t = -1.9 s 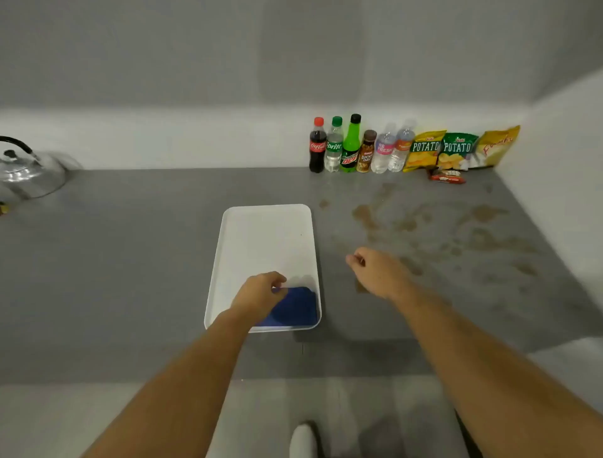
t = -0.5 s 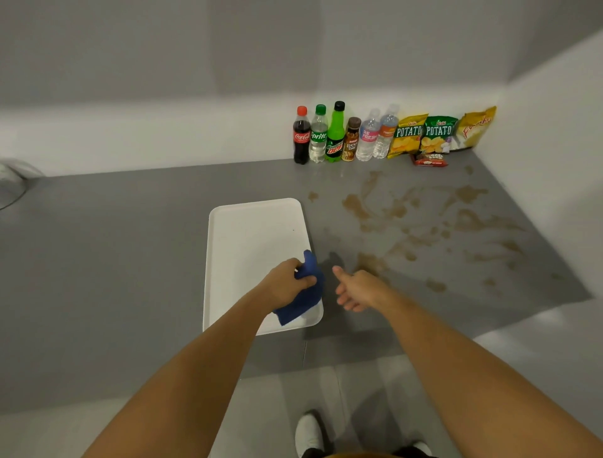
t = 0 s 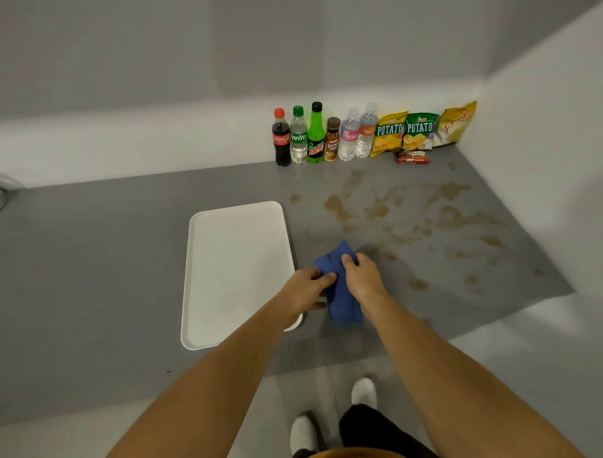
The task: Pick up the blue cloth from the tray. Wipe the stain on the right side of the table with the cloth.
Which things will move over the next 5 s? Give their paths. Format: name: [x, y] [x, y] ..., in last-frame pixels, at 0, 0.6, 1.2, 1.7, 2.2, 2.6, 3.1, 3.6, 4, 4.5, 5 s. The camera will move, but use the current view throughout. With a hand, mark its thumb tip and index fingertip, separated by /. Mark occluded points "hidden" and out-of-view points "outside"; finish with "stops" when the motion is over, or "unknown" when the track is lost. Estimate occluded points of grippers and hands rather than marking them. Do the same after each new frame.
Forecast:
blue cloth: [341, 285] [335, 279] [330, 270] [360, 252] [363, 282] [374, 252] [428, 270] [404, 264] [439, 249] [430, 274] [467, 251]
left hand: [333, 274]/[336, 279] [298, 251]/[307, 267] [304, 244]/[303, 255] [309, 244]/[304, 248] [316, 242]/[315, 248] [328, 242]/[326, 247] [346, 240]/[346, 248] [364, 239]/[362, 248] [365, 243]/[366, 248] [397, 239]/[394, 245] [414, 256]/[413, 242]
right hand: [346, 254]/[344, 260] [335, 260]/[340, 262] [322, 276]/[326, 254] [351, 253]/[358, 236] [349, 285]/[365, 267] [363, 255]/[371, 238] [413, 268]/[427, 252] [390, 268]/[401, 248] [426, 249]/[438, 235] [416, 272]/[431, 257] [454, 250]/[463, 236]

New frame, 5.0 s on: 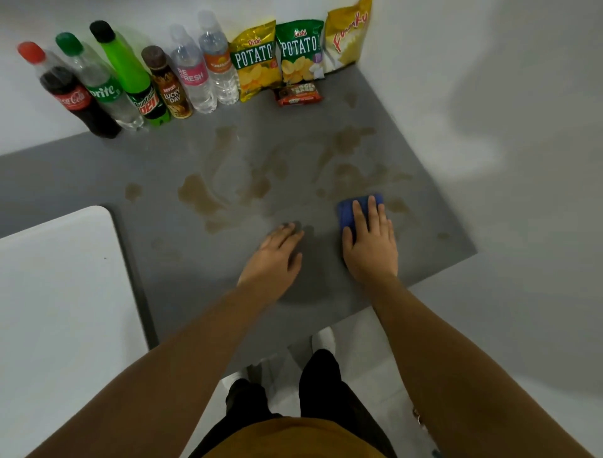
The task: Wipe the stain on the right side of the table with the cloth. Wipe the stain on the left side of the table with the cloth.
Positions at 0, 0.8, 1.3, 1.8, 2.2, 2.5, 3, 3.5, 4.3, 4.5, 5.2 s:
blue cloth: [363, 227] [381, 216] [385, 258] [421, 230] [403, 266] [352, 275] [348, 221] [334, 276] [319, 264] [298, 287] [252, 292]
left hand: [298, 252]/[297, 230] [304, 264]/[302, 235] [305, 264]/[302, 236] [306, 264]/[303, 234] [306, 262]/[303, 233] [296, 258]/[291, 237] [273, 253]/[268, 237] [264, 258]/[260, 244] [232, 272]/[228, 256] [225, 276]/[220, 260] [258, 284]/[246, 263]
right hand: [348, 228]/[360, 205] [366, 217]/[381, 193] [368, 256]/[389, 236] [405, 228]/[424, 208] [384, 266]/[406, 244] [332, 272]/[348, 244] [333, 225]/[341, 199] [316, 282]/[331, 250] [299, 262]/[311, 233] [276, 287]/[290, 254] [276, 253]/[282, 249]

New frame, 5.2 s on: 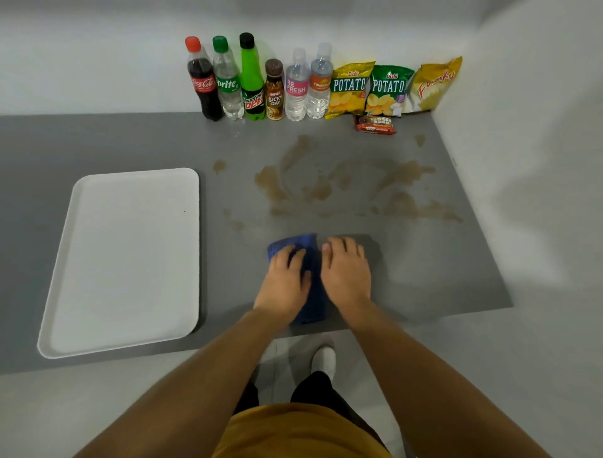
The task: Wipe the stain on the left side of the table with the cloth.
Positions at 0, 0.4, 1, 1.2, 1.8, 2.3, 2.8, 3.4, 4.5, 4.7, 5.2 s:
blue cloth: [298, 276] [283, 273] [228, 226] [243, 212] [246, 216] [241, 177] [239, 194] [259, 168] [274, 207] [253, 207] [265, 175]
left hand: [306, 270]/[299, 250] [304, 276]/[284, 248] [250, 228]/[230, 202] [264, 216]/[248, 189] [267, 224]/[251, 196] [259, 184]/[250, 157] [257, 202]/[245, 175] [274, 178]/[271, 149] [291, 215]/[286, 190] [269, 216]/[264, 189] [280, 182]/[275, 157]
right hand: [329, 248]/[333, 247] [334, 243]/[337, 247] [332, 222]/[335, 233] [335, 213]/[337, 226] [332, 197]/[335, 209] [332, 188]/[334, 203] [332, 185]/[335, 198] [337, 180]/[341, 195] [370, 208]/[372, 222] [369, 207]/[370, 222] [374, 206]/[373, 220]

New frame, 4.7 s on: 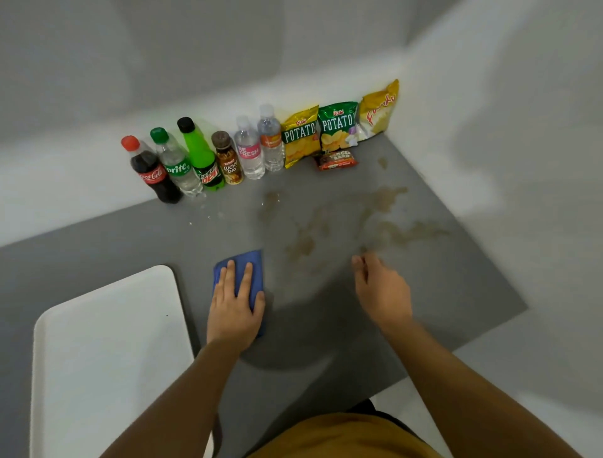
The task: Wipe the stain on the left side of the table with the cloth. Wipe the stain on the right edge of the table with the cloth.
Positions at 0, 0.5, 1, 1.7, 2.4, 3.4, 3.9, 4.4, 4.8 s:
blue cloth: [239, 288] [242, 247] [273, 272] [243, 223] [291, 227] [296, 229] [321, 263] [318, 256] [317, 218]
left hand: [259, 292]/[245, 265] [260, 249]/[247, 226] [290, 280]/[280, 251] [259, 222]/[249, 202] [307, 232]/[301, 207] [313, 230]/[305, 207] [338, 269]/[329, 243] [272, 250]/[266, 234] [279, 247]/[272, 230]
right hand: [358, 258]/[364, 270] [362, 253]/[366, 266] [359, 248]/[363, 263] [363, 240]/[369, 254] [366, 240]/[373, 253] [369, 234]/[375, 248] [353, 243]/[356, 255] [290, 266]/[301, 241] [301, 228]/[300, 207]

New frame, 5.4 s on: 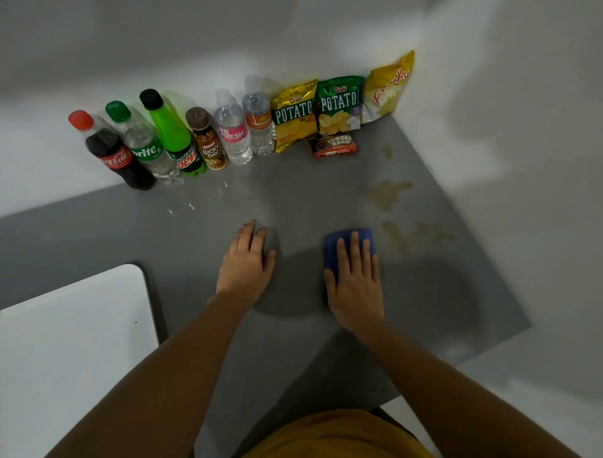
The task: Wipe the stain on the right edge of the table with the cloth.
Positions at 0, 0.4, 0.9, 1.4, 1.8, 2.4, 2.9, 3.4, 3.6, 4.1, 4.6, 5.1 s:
blue cloth: [350, 262] [314, 241] [361, 239] [332, 262] [373, 223] [379, 247] [374, 194] [409, 230] [381, 248] [412, 221] [422, 257] [415, 212]
left hand: [271, 251]/[260, 231] [269, 252]/[260, 231] [269, 252]/[260, 231] [275, 247]/[266, 226] [307, 232]/[303, 218] [315, 226]/[312, 215] [315, 223]/[313, 213] [321, 213]/[318, 205] [321, 214]/[318, 207] [318, 216]/[312, 210] [328, 220]/[322, 214] [322, 216]/[316, 209]
right hand: [331, 270]/[347, 242] [295, 252]/[304, 224] [343, 246]/[356, 221] [311, 271]/[324, 242] [356, 227]/[364, 205] [361, 251]/[373, 227] [358, 204]/[364, 182] [392, 230]/[406, 209] [363, 256]/[374, 231] [395, 224]/[404, 203] [401, 258]/[419, 237] [398, 218]/[408, 195]

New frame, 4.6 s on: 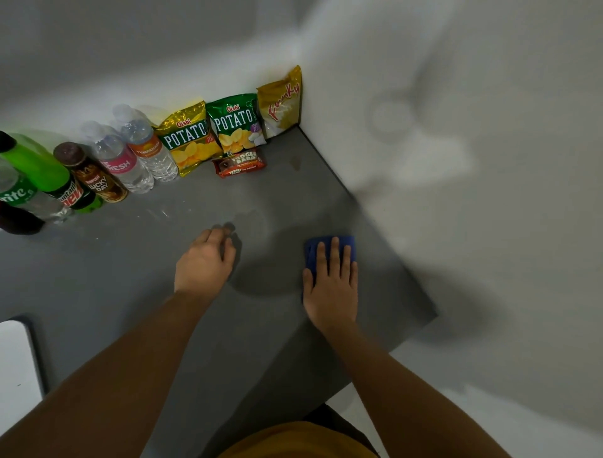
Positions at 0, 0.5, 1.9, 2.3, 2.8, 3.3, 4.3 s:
blue cloth: [330, 264] [322, 220] [296, 162] [315, 174] [339, 224] [287, 273] [322, 233]
left hand: [226, 241]/[223, 236] [220, 238]/[217, 231] [194, 230]/[191, 223] [211, 232]/[208, 225] [222, 245]/[220, 239] [206, 257]/[204, 249] [200, 255]/[197, 250]
right hand: [309, 268]/[326, 244] [305, 228]/[315, 204] [279, 166]/[288, 147] [301, 178]/[310, 158] [320, 229]/[335, 207] [265, 282]/[279, 253] [303, 237]/[316, 213]

